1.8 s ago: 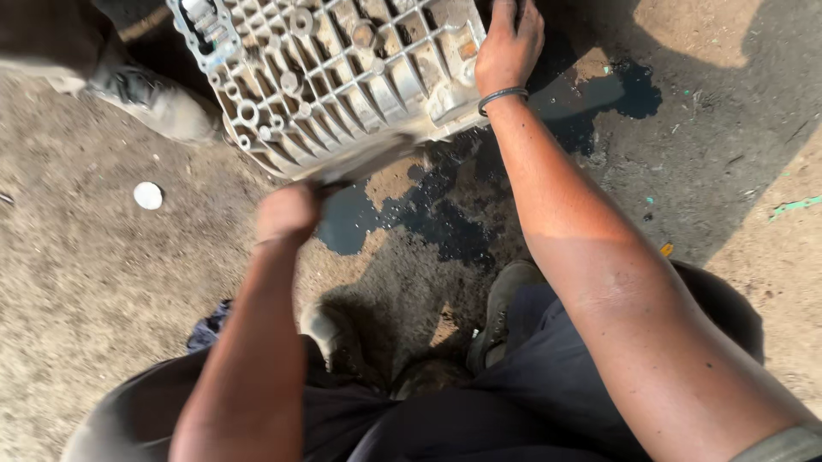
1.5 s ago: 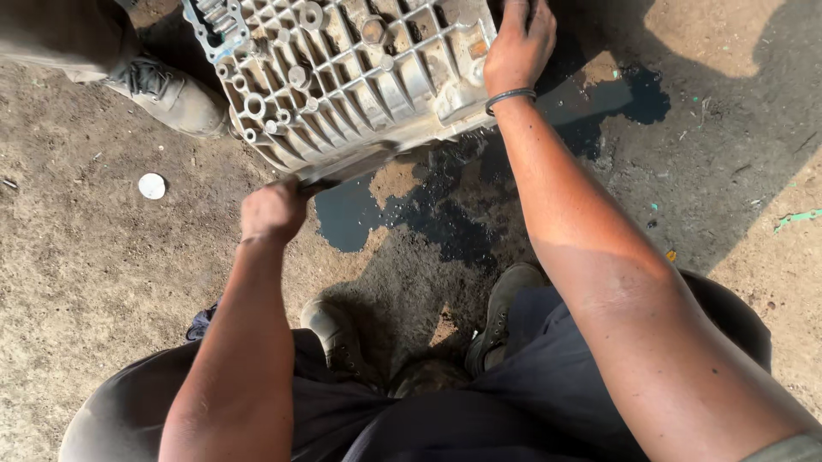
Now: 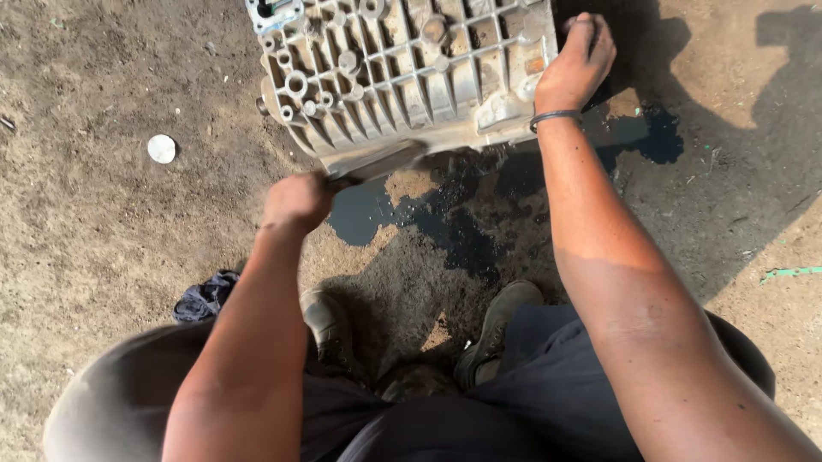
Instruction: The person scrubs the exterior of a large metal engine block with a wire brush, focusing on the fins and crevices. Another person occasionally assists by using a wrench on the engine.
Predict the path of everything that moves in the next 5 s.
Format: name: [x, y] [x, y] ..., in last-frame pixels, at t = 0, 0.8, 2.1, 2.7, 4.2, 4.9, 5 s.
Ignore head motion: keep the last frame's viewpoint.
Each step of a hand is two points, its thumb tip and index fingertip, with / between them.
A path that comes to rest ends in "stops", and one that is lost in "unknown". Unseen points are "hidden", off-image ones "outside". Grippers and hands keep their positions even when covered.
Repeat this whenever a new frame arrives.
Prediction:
dark wire brush: [370, 167] [388, 161] [344, 164] [379, 148] [333, 168] [382, 150] [405, 144]
left hand: [346, 180]/[323, 198] [361, 176]/[336, 193] [314, 176]/[301, 183] [341, 162]/[336, 164] [305, 185]/[293, 198] [332, 168]/[326, 176] [354, 161]/[347, 171]
right hand: [588, 19]/[583, 15] [587, 15]/[572, 21] [600, 7]/[583, 20] [598, 5]/[582, 17] [605, 3]/[586, 16] outside/[598, 5] outside/[597, 4]

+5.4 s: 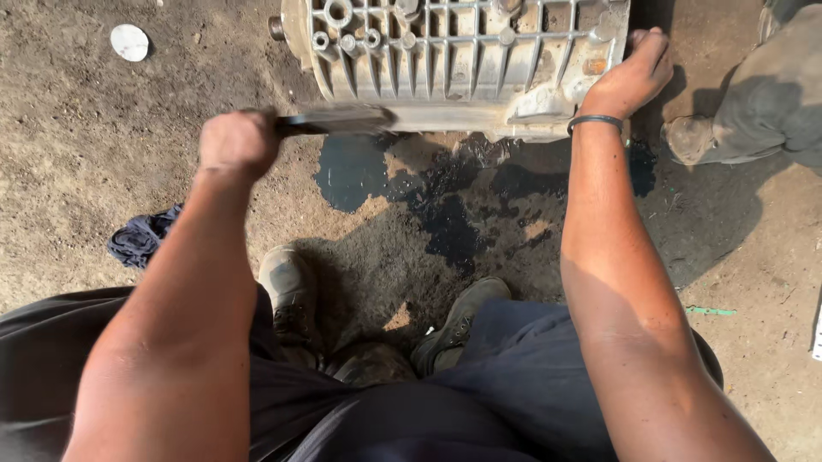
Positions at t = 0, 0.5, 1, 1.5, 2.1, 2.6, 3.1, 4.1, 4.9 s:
dark wire brush: [329, 122] [310, 116] [344, 112] [359, 113] [325, 125] [337, 127] [352, 121] [358, 108] [308, 113]
left hand: [284, 125]/[271, 137] [261, 117]/[241, 133] [291, 108]/[286, 116] [306, 112]/[295, 118] [291, 129]/[271, 136] [304, 126]/[284, 137] [318, 120]/[299, 132] [312, 110]/[290, 126] [285, 111]/[268, 123]
right hand: [660, 36]/[636, 39] [674, 34]/[647, 47] [708, 34]/[669, 35] [708, 33]/[675, 40] [675, 47]/[652, 52] [655, 42]/[633, 44] [652, 40]/[630, 37] [651, 17]/[633, 17] [663, 22]/[643, 21]

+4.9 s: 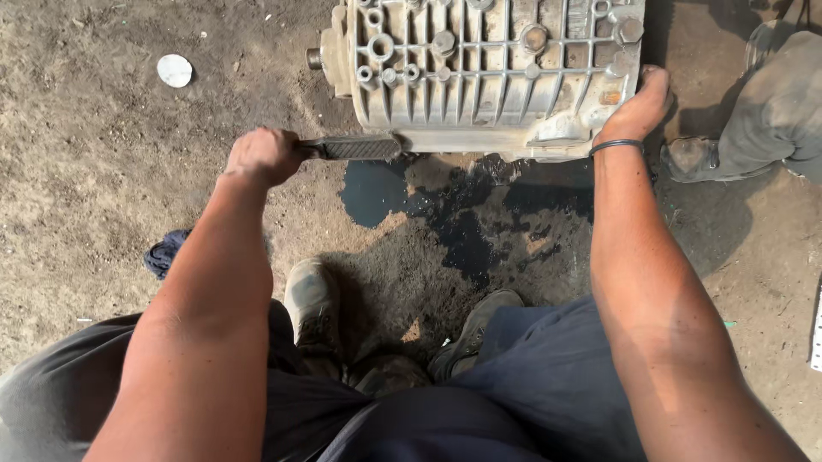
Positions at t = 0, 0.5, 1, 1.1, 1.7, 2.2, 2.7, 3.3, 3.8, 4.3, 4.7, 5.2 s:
dark wire brush: [345, 149] [312, 145] [327, 149] [333, 152] [383, 128] [402, 97] [439, 100] [523, 44] [542, 167] [433, 156] [512, 162] [546, 173]
left hand: [326, 147]/[308, 158] [283, 150]/[258, 158] [300, 161]/[270, 159] [303, 166]/[275, 162] [374, 189]/[346, 184] [379, 154]/[347, 151] [432, 142]/[427, 149] [568, 208]/[531, 154] [448, 109]/[422, 71] [419, 129]/[394, 88] [398, 102]/[383, 103] [396, 105]/[386, 106]
right hand: [656, 69]/[638, 68] [655, 69]/[639, 66] [654, 65]/[640, 65] [650, 63]/[636, 64] [619, 55]/[616, 63] [622, 68]/[618, 70] [483, 120]/[489, 137] [509, 104]/[500, 105] [592, 188]/[573, 160] [496, 174]/[498, 165] [547, 164]/[568, 158] [586, 179]/[612, 153]

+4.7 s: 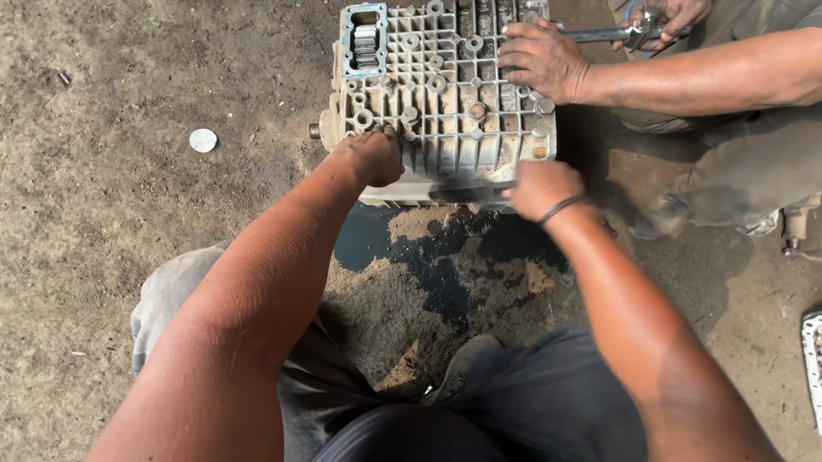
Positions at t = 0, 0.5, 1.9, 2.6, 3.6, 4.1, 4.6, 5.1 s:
dark wire brush: [475, 195] [496, 197] [495, 196] [501, 189] [492, 191] [460, 191] [471, 184] [520, 170]
left hand: [390, 155]/[382, 160] [390, 160]/[386, 164] [412, 182]/[395, 121] [409, 183]/[397, 122] [407, 170]/[398, 126] [404, 167]/[398, 124] [389, 161]/[396, 135] [401, 168]/[397, 129]
right hand: [499, 193]/[516, 190] [523, 197]/[541, 180] [521, 194]/[524, 181] [539, 187]/[541, 176] [524, 186]/[535, 179] [490, 194]/[507, 196] [505, 187]/[511, 183] [560, 168]/[573, 163]

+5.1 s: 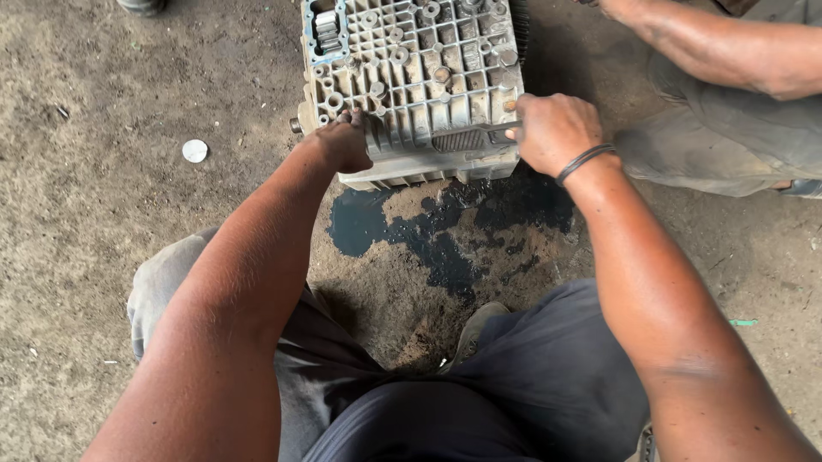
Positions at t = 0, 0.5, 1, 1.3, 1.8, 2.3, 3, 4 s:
dark wire brush: [475, 137] [485, 141] [494, 139] [419, 165] [414, 167] [421, 162] [478, 149] [427, 169]
left hand: [366, 157]/[357, 119] [375, 167]/[357, 113] [376, 160]/[369, 129] [367, 160]/[356, 116] [371, 165]/[357, 114] [371, 168]/[361, 112] [377, 174]/[365, 115] [379, 177]/[363, 138]
right hand: [512, 128]/[526, 121] [501, 130]/[524, 115] [505, 126]/[540, 111] [452, 149]/[481, 134] [447, 155]/[478, 156] [448, 152]/[483, 151] [499, 134]/[532, 147] [455, 163]/[486, 168]

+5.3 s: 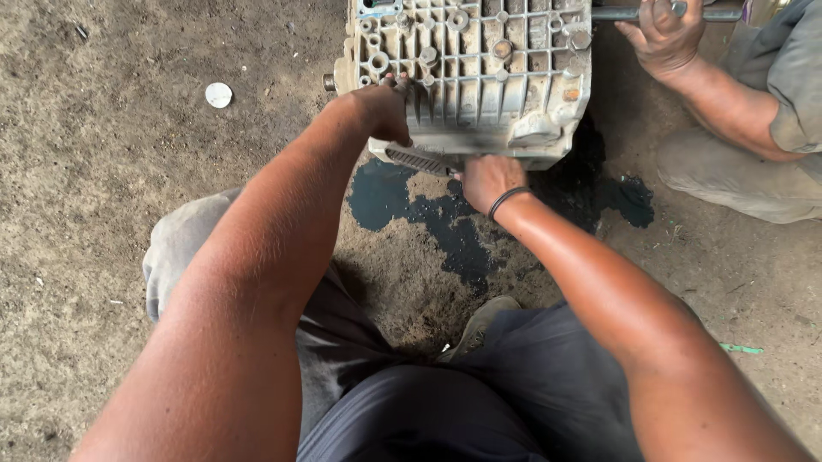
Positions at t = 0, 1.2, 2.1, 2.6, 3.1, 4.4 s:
dark wire brush: [428, 163] [456, 147] [454, 158] [472, 155] [480, 154] [497, 155]
left hand: [405, 145]/[400, 100] [412, 145]/[408, 85] [418, 151]/[401, 105] [417, 150]/[405, 108] [424, 144]/[411, 122] [455, 133]/[429, 111]
right hand: [477, 166]/[487, 175] [487, 154]/[518, 155] [482, 162]/[514, 168] [504, 157]/[534, 160] [506, 160]/[531, 165] [515, 160]/[544, 166]

